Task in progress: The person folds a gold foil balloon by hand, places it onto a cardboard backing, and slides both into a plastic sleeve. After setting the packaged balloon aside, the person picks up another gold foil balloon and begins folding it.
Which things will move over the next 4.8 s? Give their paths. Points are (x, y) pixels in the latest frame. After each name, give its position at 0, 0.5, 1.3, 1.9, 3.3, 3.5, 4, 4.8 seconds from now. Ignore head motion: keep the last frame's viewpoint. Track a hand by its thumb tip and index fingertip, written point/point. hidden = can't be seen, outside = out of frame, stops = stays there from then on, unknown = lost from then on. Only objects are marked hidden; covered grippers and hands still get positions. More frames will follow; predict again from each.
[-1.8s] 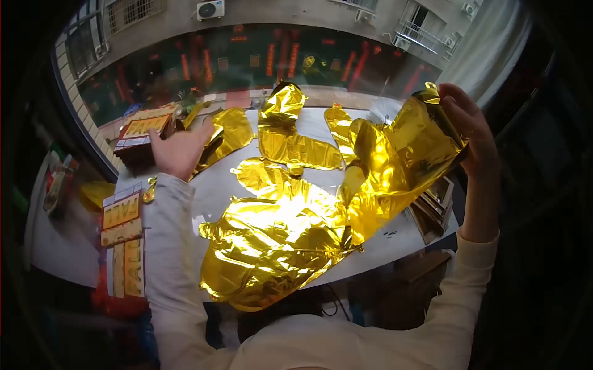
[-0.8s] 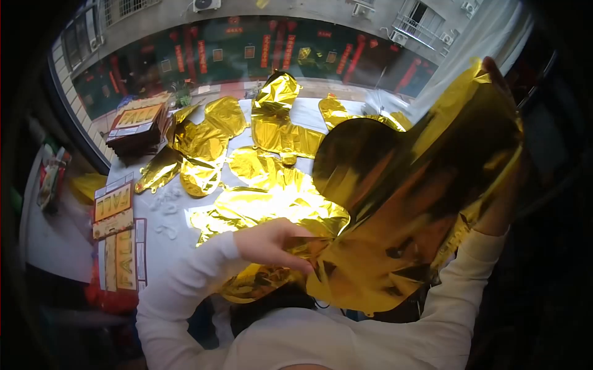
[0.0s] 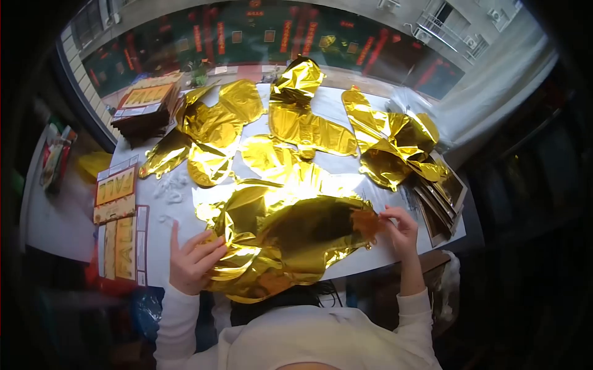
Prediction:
gold foil letter balloon: (292, 236) (269, 232) (266, 234) (268, 234) (272, 239) (275, 239) (276, 254) (274, 253)
gold foil A-shaped balloon: (287, 174) (287, 174) (287, 174) (287, 174) (287, 177) (288, 178) (283, 198) (280, 205)
left hand: (220, 263)/(221, 247) (207, 270)/(208, 236) (205, 268)/(211, 245) (199, 267)/(206, 254) (223, 287)/(227, 282) (224, 287)/(228, 284) (227, 312)/(239, 305) (202, 296)/(217, 272)
right hand: (382, 220)/(382, 216) (314, 239)/(304, 223) (313, 235)/(303, 217) (312, 235)/(302, 217) (301, 281)/(296, 271) (309, 277)/(301, 267) (318, 288)/(312, 285) (320, 274)/(315, 270)

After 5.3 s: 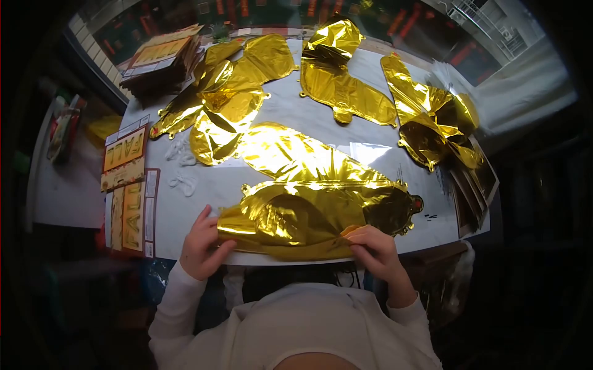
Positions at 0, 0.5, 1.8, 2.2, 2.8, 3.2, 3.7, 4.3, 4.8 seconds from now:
gold foil letter balloon: (301, 222) (300, 218) (309, 219) (320, 213) (330, 215) (329, 214) (329, 225) (331, 223) (325, 220)
gold foil A-shaped balloon: (310, 173) (309, 171) (315, 173) (324, 175) (333, 180) (333, 180) (335, 190) (336, 189) (332, 185)
left hand: (230, 244)/(233, 231) (239, 227)/(219, 198) (266, 245)/(260, 211) (307, 270)/(321, 234) (306, 266)/(314, 232) (305, 262)/(308, 227) stops
right hand: (353, 247)/(349, 241) (352, 240)/(351, 219) (351, 239)/(349, 220) (351, 236)/(349, 217) (374, 249)/(378, 227) (381, 233)/(382, 218) (378, 189)/(376, 187) (416, 215)/(416, 194) (407, 218)/(408, 199)

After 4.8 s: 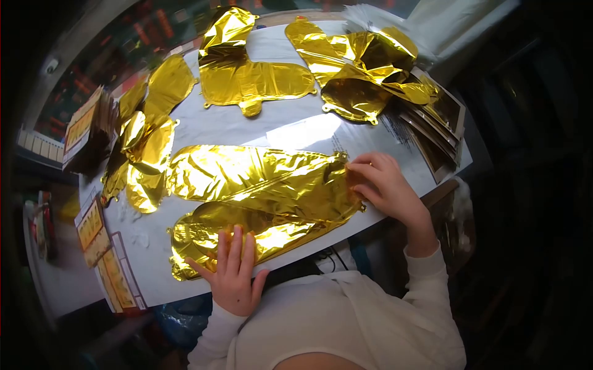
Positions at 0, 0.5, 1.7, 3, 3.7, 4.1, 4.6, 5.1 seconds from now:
gold foil letter balloon: (264, 225) (255, 225) (266, 217) (253, 227) (247, 228) (251, 225) (244, 227) (253, 223)
gold foil A-shaped balloon: (261, 185) (247, 183) (257, 182) (242, 181) (235, 182) (231, 181) (221, 182) (228, 178)
left hand: (264, 269)/(248, 237) (257, 269)/(241, 236) (242, 254)/(221, 221) (246, 258)/(219, 223) (249, 259)/(217, 223) unknown
right hand: (359, 187)/(351, 167) (308, 226)/(302, 207) (247, 286)/(235, 231) (286, 252)/(280, 204) (288, 188)/(292, 176) (255, 165)/(256, 137) (241, 168)/(242, 153) (299, 175)/(287, 165)

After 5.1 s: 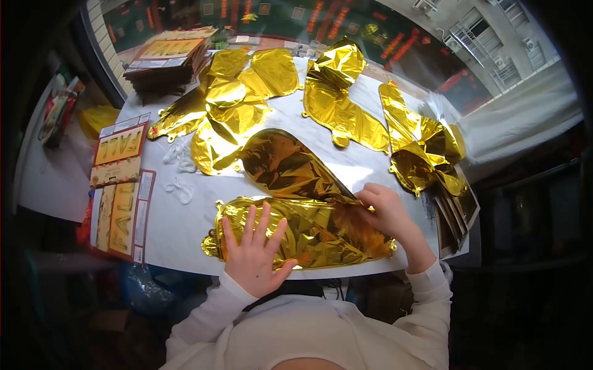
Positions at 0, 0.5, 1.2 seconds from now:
right hand: (359, 211)/(355, 199) (330, 205)/(337, 187) (335, 203)/(342, 193)

